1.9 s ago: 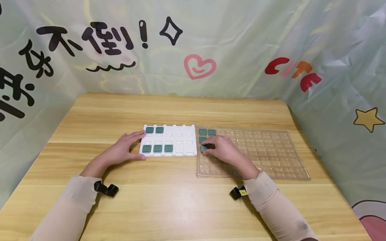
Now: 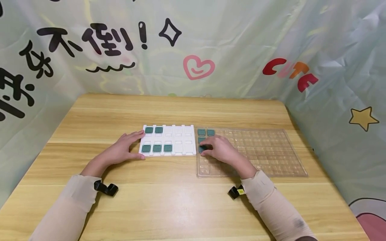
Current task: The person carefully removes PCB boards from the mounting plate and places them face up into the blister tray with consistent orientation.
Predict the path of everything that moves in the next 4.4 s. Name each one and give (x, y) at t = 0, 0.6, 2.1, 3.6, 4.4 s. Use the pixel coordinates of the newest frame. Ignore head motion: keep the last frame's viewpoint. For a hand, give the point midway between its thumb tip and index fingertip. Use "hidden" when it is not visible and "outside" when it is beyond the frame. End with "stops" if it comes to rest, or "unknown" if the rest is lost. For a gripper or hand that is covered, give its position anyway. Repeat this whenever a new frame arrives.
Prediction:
right hand: (203, 150) (204, 148) (172, 146) (168, 151) (168, 149)

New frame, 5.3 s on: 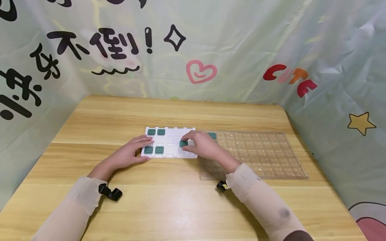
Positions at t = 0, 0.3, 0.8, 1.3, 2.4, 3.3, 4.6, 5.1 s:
small green square PCB: (183, 143) (191, 143) (199, 142) (208, 143) (216, 150) (216, 151) (214, 153) hidden
right hand: (185, 146) (192, 145) (200, 145) (209, 144) (217, 151) (216, 151) (217, 150) (204, 147)

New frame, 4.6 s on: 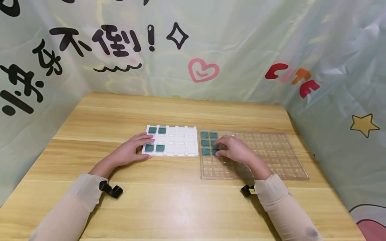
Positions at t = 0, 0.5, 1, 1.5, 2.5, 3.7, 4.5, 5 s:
right hand: (218, 149) (205, 146) (193, 143) (180, 138) (165, 132) stops

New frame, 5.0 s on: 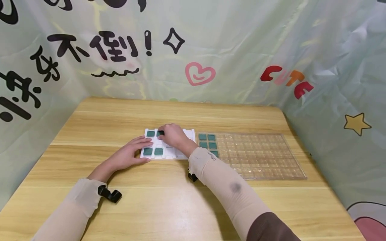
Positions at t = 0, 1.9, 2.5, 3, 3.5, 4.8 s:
small green square PCB: (160, 133) (171, 133) (176, 134) (181, 136) (187, 139) (203, 150)
right hand: (160, 133) (171, 135) (176, 136) (181, 138) (188, 140) (203, 150)

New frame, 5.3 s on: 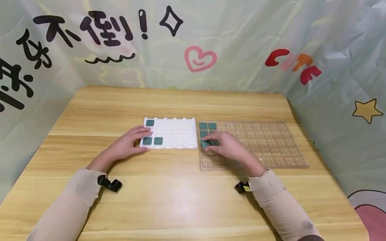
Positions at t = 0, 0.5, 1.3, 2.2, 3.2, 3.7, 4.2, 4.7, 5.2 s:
small green square PCB: (206, 144) (206, 150) (206, 151) (205, 152) stops
right hand: (207, 145) (206, 152) (206, 153) (206, 153) (193, 141) (177, 137) (167, 138) (160, 142) (159, 143)

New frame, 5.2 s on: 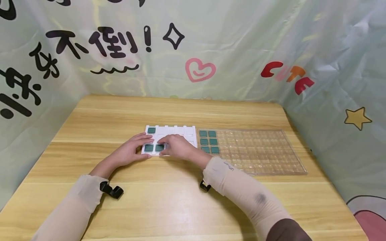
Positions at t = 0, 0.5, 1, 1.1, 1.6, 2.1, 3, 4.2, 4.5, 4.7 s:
small green square PCB: (159, 148) (159, 148) (159, 148) (159, 148) (160, 148) (161, 147) (172, 143) (189, 145) (193, 146) (197, 146)
right hand: (160, 149) (160, 149) (160, 149) (160, 149) (160, 149) (161, 148) (172, 145) (190, 148) (195, 148) (198, 149)

